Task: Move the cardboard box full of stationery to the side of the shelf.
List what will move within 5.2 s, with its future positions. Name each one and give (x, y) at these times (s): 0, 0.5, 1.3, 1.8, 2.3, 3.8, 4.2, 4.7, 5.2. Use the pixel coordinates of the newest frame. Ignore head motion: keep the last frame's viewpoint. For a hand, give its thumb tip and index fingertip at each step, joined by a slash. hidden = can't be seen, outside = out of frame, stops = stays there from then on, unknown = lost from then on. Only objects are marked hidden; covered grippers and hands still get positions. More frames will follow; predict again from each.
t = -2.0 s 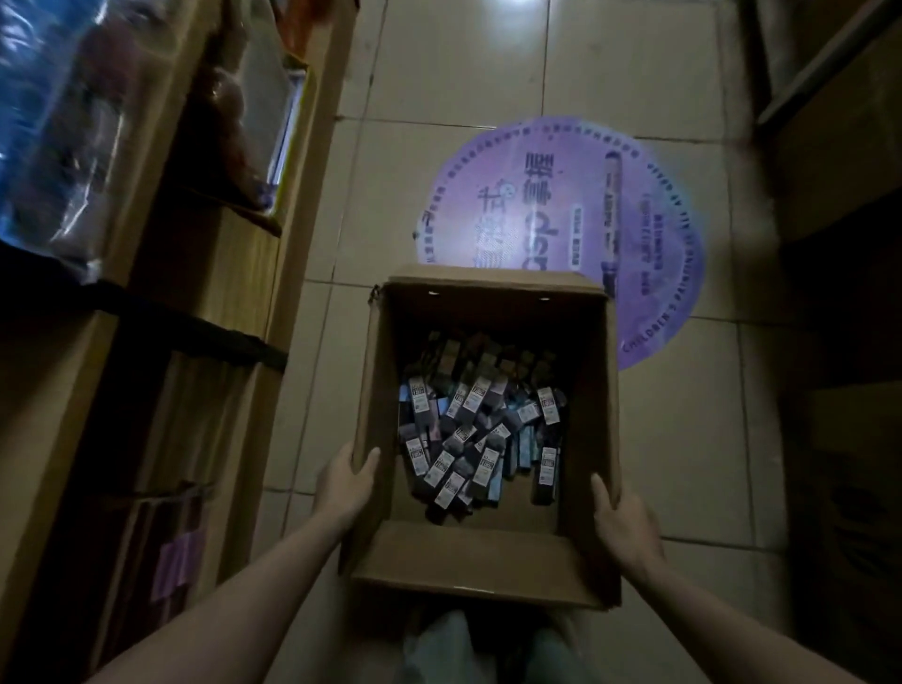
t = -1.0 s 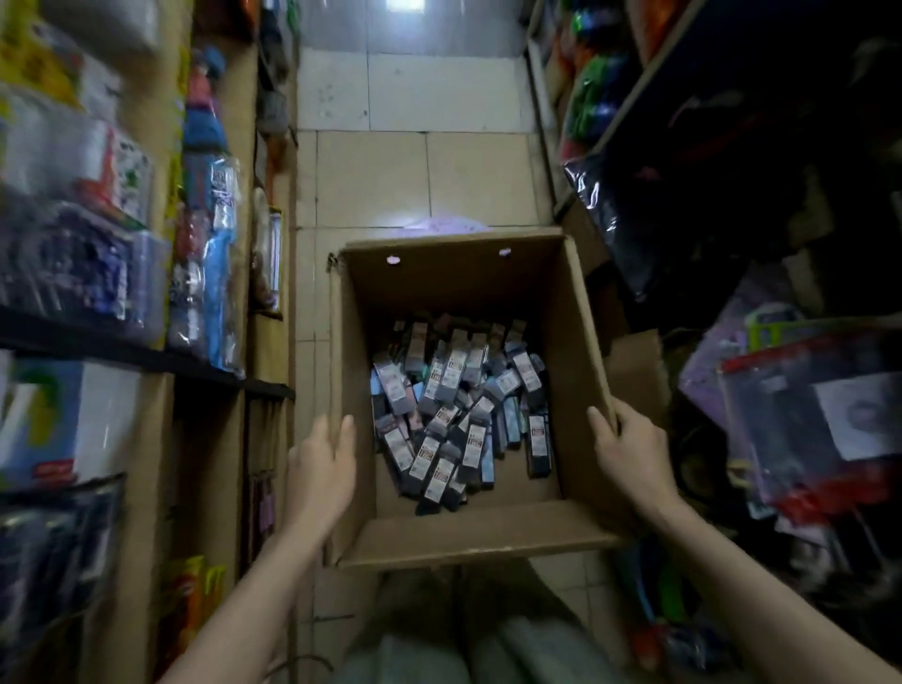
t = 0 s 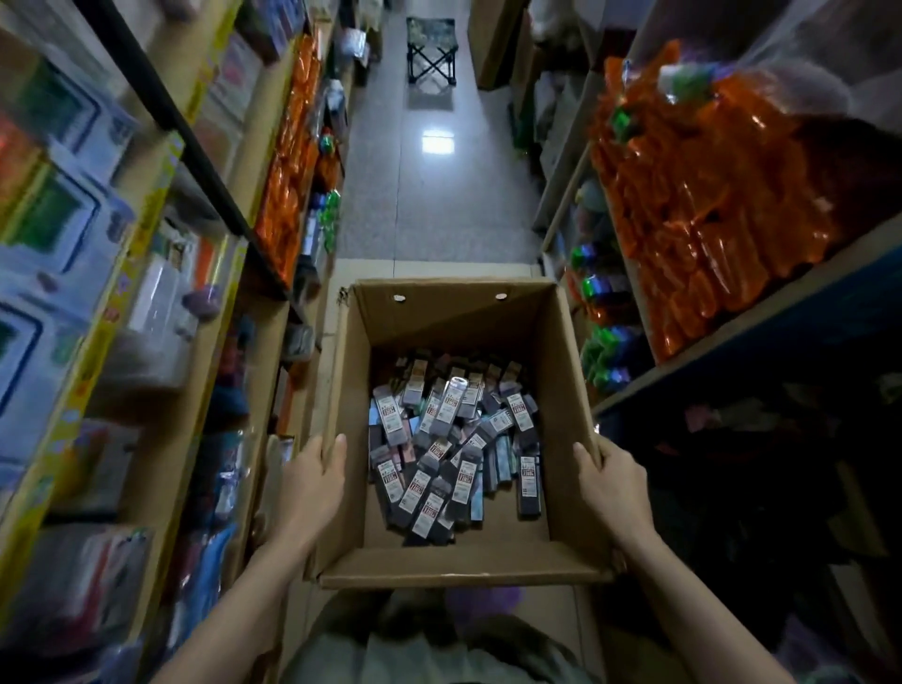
open cardboard box: (458, 434) (453, 204) (446, 4) outside outside outside outside outside outside
left hand: (342, 436)/(346, 457) (362, 183)/(362, 197) outside outside outside outside outside outside outside
right hand: (575, 443)/(572, 449) (539, 213)/(539, 228) (509, 2)/(512, 13) outside outside outside outside outside outside

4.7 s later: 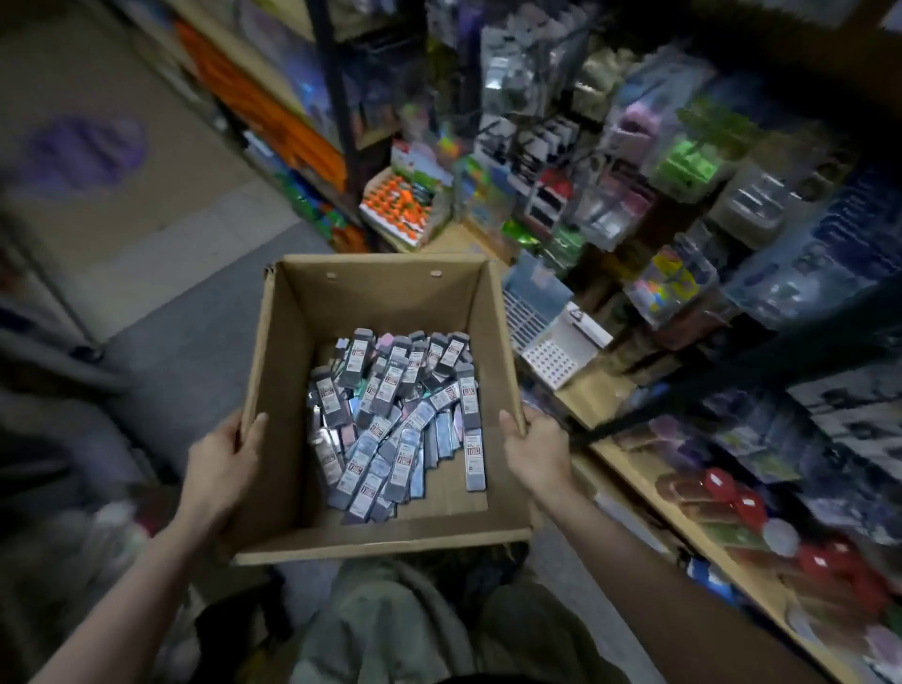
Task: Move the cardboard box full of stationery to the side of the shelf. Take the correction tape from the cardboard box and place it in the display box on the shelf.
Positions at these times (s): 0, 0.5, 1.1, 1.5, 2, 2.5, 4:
open cardboard box: (383, 409) (319, 368) (384, 405) (397, 410) (414, 437) stops
left hand: (262, 416)/(265, 429) (233, 390)/(227, 388) (334, 421)/(334, 425) (348, 429)/(345, 427) (367, 456)/(358, 450) (395, 434)/(388, 429) (401, 442)/(397, 439)
right hand: (504, 409)/(503, 412) (403, 353)/(409, 361) (433, 393)/(435, 397) (444, 402)/(444, 405) (450, 420)/(464, 407) (424, 428)/(428, 422) (422, 443)/(428, 437)

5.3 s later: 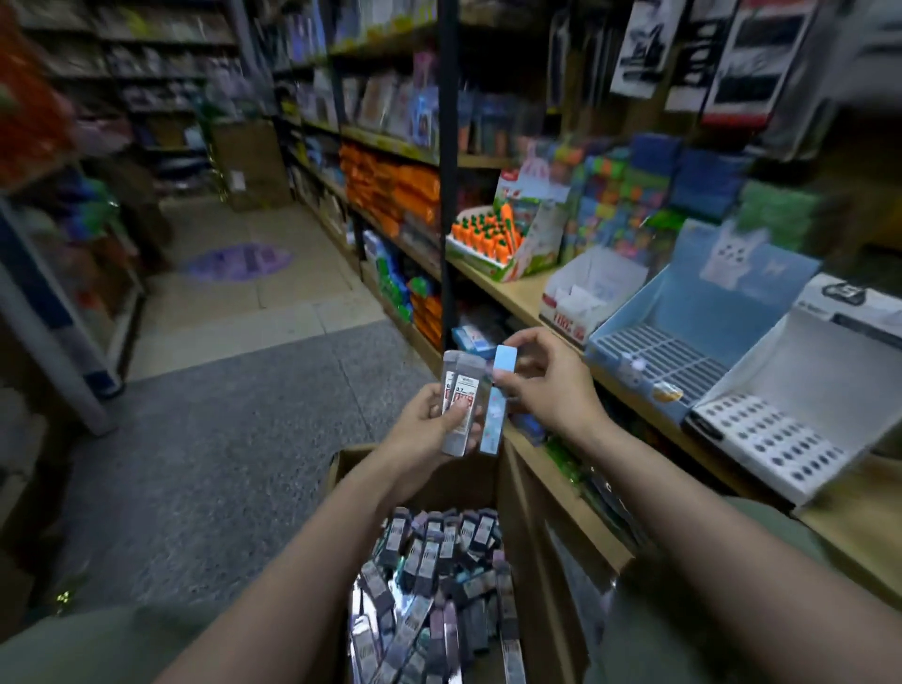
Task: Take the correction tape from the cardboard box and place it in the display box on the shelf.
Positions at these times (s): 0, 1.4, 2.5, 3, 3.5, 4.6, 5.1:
pair of grey labelled cases: (459, 401) (544, 335) (552, 328) (600, 250) (587, 268) (576, 273) (576, 273)
slim light blue case: (498, 399) (677, 290) (639, 295) stops
left hand: (466, 405)/(469, 393) (545, 331)/(554, 325) (552, 331)/(566, 317) (552, 317)/(555, 283) (562, 318)/(570, 287) (480, 383)/(484, 382) (412, 570)/(407, 566)
right hand: (491, 375)/(504, 352) (663, 281)/(675, 270) (556, 298)/(548, 289) (606, 225)/(614, 217) (586, 248)/(598, 238) (474, 343)/(480, 350) (457, 557)/(460, 547)

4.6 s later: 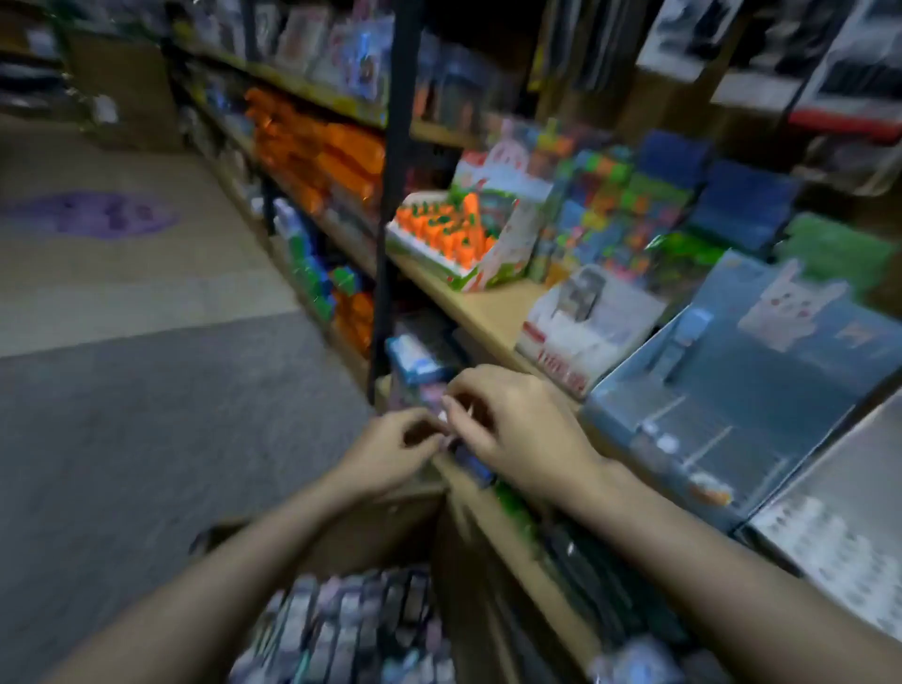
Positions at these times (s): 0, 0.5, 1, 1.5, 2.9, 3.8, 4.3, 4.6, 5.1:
pair of grey labelled cases: hidden hidden hidden outside (319, 682) (513, 400) (531, 380) (545, 375) (548, 376)
slim light blue case: hidden hidden hidden hidden outside (653, 397) (761, 303) (719, 348) (707, 353)
left hand: (439, 436)/(444, 433) outside/(311, 683) (343, 667)/(324, 657) outside (336, 682)/(319, 670) (523, 388)/(527, 398) (540, 388)/(549, 367) (552, 386)/(563, 363) (550, 390)/(561, 365)
right hand: (448, 397)/(454, 404) (385, 666)/(390, 646) (391, 665)/(408, 635) outside outside/(400, 644) (623, 353)/(668, 326) (731, 322)/(756, 297) (715, 335)/(736, 317) (716, 344)/(731, 317)

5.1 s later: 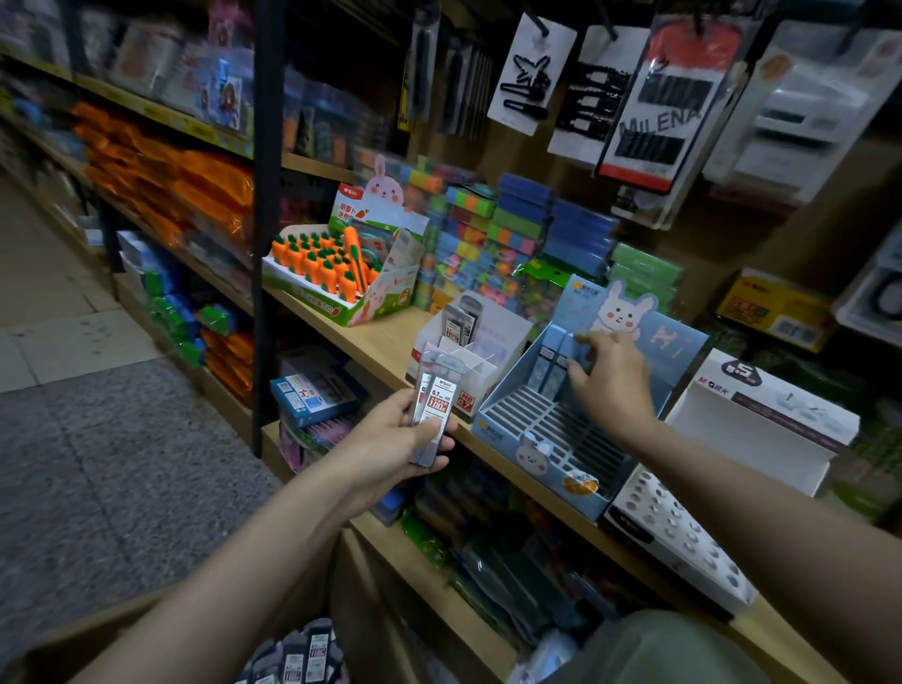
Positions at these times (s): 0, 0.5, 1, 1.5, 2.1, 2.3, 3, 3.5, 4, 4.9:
pair of grey labelled cases: (435, 406) (436, 400) (468, 303) (476, 310) (461, 325) stops
left hand: (440, 419)/(447, 393) (436, 408)/(451, 388) (408, 359)/(387, 344) (456, 343)/(434, 330) (457, 343)/(433, 329) (457, 343)/(431, 328) (456, 344)/(431, 328) (361, 468)/(369, 459) outside outside
right hand: (571, 359)/(578, 334) (437, 353)/(427, 333) (474, 266)/(477, 255) (479, 277)/(489, 271) (452, 306)/(466, 296) (456, 318)/(470, 294) (464, 306)/(475, 296) (429, 374)/(418, 361) outside outside

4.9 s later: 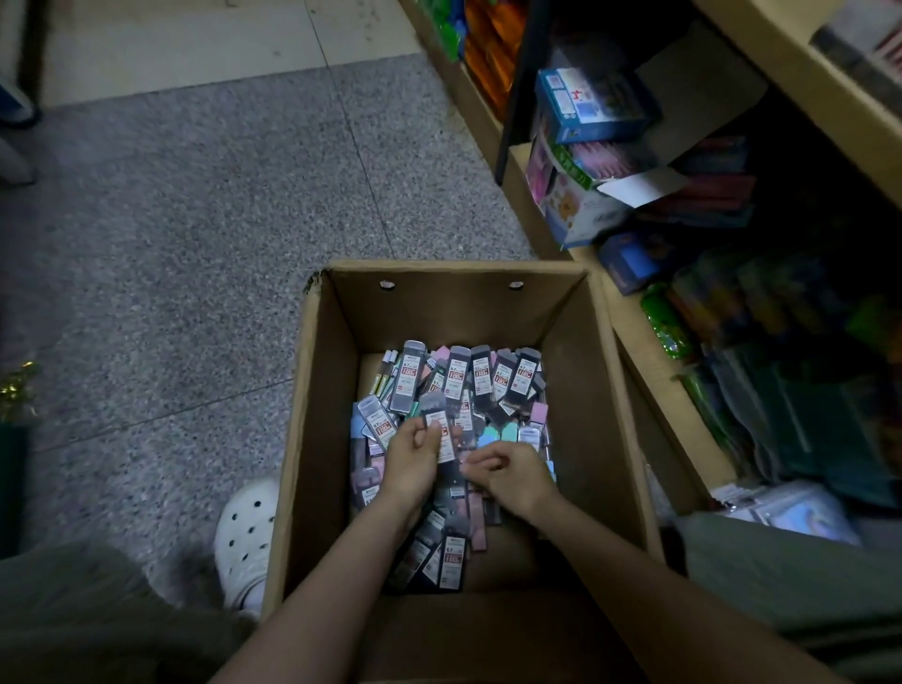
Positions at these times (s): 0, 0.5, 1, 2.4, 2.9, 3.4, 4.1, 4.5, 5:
grey labelled case: (440, 439) (431, 457) (479, 377) outside outside outside outside outside outside
slim light blue case: (488, 439) (488, 467) (534, 397) outside outside outside outside outside outside
left hand: (437, 424)/(442, 437) (431, 457)/(437, 456) (478, 399)/(484, 371) outside outside outside outside outside outside
right hand: (465, 472)/(469, 464) (480, 470)/(497, 454) (522, 418)/(512, 404) outside outside outside outside outside outside

